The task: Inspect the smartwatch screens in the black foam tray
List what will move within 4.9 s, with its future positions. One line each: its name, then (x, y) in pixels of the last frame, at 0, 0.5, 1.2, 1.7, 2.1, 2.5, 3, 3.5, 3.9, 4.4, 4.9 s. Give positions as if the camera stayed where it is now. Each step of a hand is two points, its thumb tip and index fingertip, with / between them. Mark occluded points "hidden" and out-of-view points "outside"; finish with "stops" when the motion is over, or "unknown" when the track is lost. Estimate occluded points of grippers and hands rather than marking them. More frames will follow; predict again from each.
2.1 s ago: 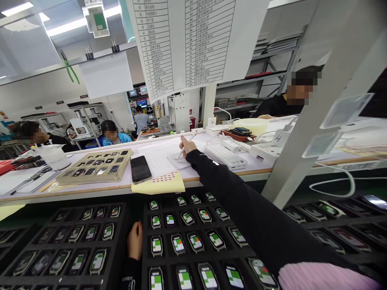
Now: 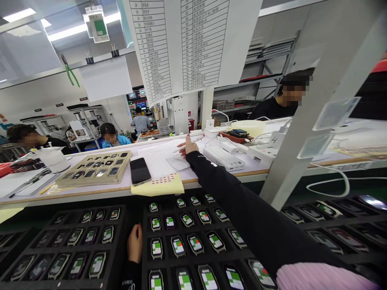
white pen: (188, 146) (187, 146) (186, 144) (182, 140) (183, 139) (182, 137) (179, 137) (180, 139) (185, 140) (182, 147) (167, 161)
right hand: (188, 134)/(178, 147) (186, 134)/(177, 149) (178, 141)/(179, 145) (173, 142)/(174, 146) (173, 142)/(173, 142) (173, 142)/(173, 144) (174, 141)/(173, 143) (174, 140)/(174, 143) (178, 140)/(177, 142) (178, 146)/(177, 142) (173, 157)/(161, 156)

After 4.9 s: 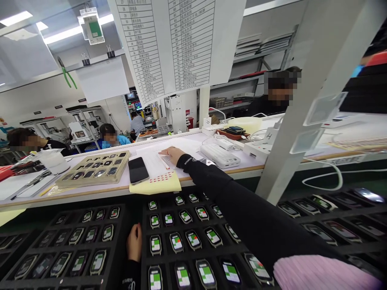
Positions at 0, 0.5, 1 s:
white pen: (164, 160) (150, 167) (150, 167)
left hand: (140, 224)/(142, 231) (139, 235)/(143, 242) (138, 263)/(143, 268)
right hand: (170, 156)/(159, 155) (172, 153)/(166, 155) (175, 161)/(174, 160)

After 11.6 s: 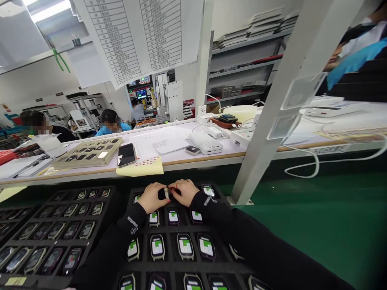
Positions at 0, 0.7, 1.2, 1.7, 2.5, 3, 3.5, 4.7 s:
smartwatch with yellow-taped battery: (166, 193) (165, 184) (165, 187) (165, 186) (164, 187) (162, 185) (161, 185) (163, 188)
left hand: (169, 201)/(169, 189) (168, 192)/(165, 179) (166, 191)/(166, 181) (166, 191)/(164, 181) (167, 193)/(164, 180) (164, 190)/(161, 178) (164, 190)/(161, 177) (169, 198)/(165, 179)
right hand: (173, 191)/(168, 189) (168, 183)/(167, 178) (169, 183)/(167, 180) (167, 184)/(167, 180) (167, 188)/(162, 188) (167, 188)/(161, 182) (170, 187)/(161, 183) (167, 185)/(167, 186)

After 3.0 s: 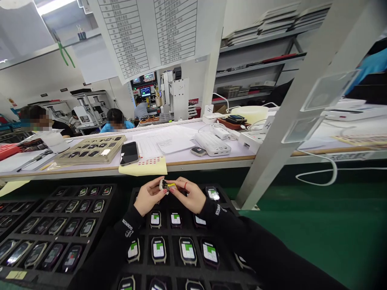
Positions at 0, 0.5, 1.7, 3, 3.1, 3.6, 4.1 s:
left hand: (167, 191)/(165, 178) (167, 191)/(164, 177) (173, 199)/(169, 180) (170, 194)/(166, 177) (169, 195)/(166, 177) (170, 195)/(166, 177) (170, 200)/(168, 180)
right hand: (170, 189)/(164, 182) (174, 188)/(165, 184) (171, 186)/(171, 187) (173, 182)/(172, 181) (171, 184)/(170, 183) (169, 186)/(171, 185) (168, 189)/(169, 182)

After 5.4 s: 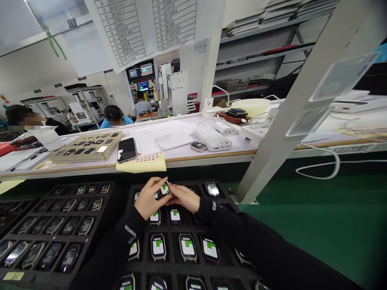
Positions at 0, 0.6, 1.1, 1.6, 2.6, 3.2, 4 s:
smartwatch with yellow-taped battery: (164, 189) (167, 191) (167, 193) (168, 193) (173, 193) hidden hidden
left hand: (168, 194)/(168, 177) (172, 198)/(172, 179) (172, 199)/(171, 181) (171, 198)/(172, 183) (138, 184)/(138, 178) (136, 194)/(139, 180) (136, 198)/(140, 181)
right hand: (170, 182)/(163, 191) (169, 183)/(165, 192) (166, 188)/(163, 190) (166, 192)/(165, 191) (170, 198)/(168, 183) (155, 195)/(147, 188) (157, 196)/(147, 195)

